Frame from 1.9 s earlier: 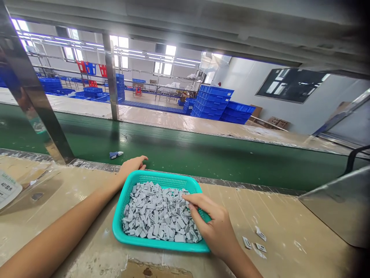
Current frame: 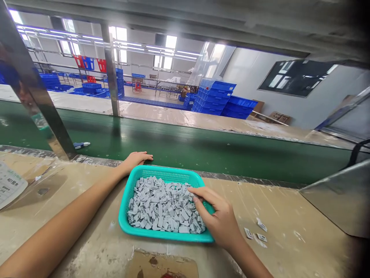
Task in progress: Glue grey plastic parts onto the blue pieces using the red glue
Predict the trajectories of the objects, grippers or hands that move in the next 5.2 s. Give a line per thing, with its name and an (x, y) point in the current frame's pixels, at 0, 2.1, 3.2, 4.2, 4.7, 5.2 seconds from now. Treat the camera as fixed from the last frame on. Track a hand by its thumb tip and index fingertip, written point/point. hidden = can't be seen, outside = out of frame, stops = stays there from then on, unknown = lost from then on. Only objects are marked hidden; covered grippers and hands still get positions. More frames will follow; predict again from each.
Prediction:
left hand: (146, 161)/(153, 162) (138, 148)/(144, 144) (196, 189)/(197, 187) (197, 196)/(194, 189) (193, 197)/(192, 189) (194, 199)/(194, 191)

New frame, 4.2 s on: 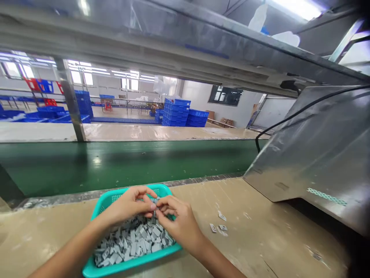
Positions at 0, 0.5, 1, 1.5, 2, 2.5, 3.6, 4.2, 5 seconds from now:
small grey plastic part: (156, 202) (151, 204) (152, 204) (151, 204) (150, 206) (161, 246) outside outside outside
left hand: (158, 205)/(157, 199) (155, 207)/(156, 199) (156, 208)/(158, 201) (154, 211)/(157, 203) (154, 211)/(156, 204) (110, 176)/(113, 169) (96, 182)/(96, 176) stops
right hand: (158, 210)/(154, 210) (159, 210)/(152, 211) (158, 212)/(152, 213) (158, 213)/(151, 213) (158, 214)/(151, 214) (164, 250)/(159, 248) outside outside outside

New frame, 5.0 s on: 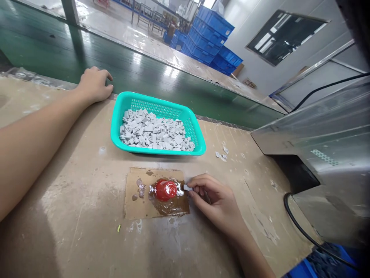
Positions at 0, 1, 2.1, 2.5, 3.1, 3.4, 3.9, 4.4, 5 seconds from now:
small grey plastic part: (187, 188) (185, 178) stops
left hand: (113, 85)/(111, 80) (118, 83)/(113, 81) stops
right hand: (191, 190)/(188, 188) (190, 182)/(187, 180) (189, 182)/(187, 180) (189, 179)/(192, 171) (190, 180)/(193, 174) (189, 180)/(193, 175) (190, 181)/(192, 177) (191, 180)/(193, 177) (192, 182)/(189, 178)

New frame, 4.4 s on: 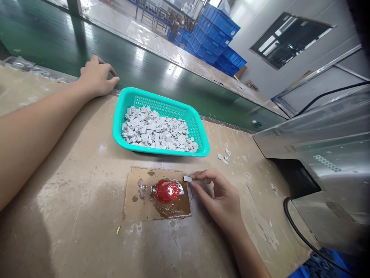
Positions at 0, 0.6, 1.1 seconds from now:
right hand: (194, 182)/(196, 179) (195, 183)/(192, 179) (194, 183)/(188, 179)

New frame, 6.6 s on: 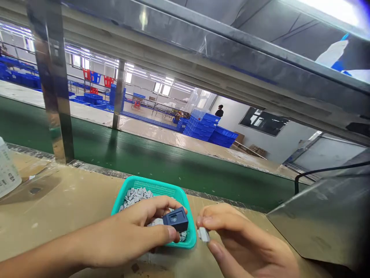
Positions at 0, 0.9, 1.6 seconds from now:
small grey plastic part: (204, 234) (175, 218) (193, 227)
blue piece with grey tip: (172, 221) (167, 219) (188, 218)
left hand: (174, 226)/(186, 211) (177, 228)/(165, 231) (183, 218)/(191, 205)
right hand: (206, 234)/(204, 227) (182, 224)/(173, 221) (192, 240)/(194, 229)

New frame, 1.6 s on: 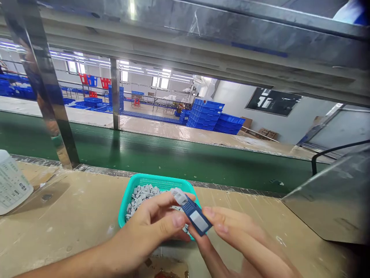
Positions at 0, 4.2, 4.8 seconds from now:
blue piece with grey tip: (193, 212) (94, 156) hidden
small grey plastic part: hidden (195, 232) (190, 269)
left hand: (187, 213)/(196, 198) (200, 234)/(197, 227) (202, 245)/(198, 240)

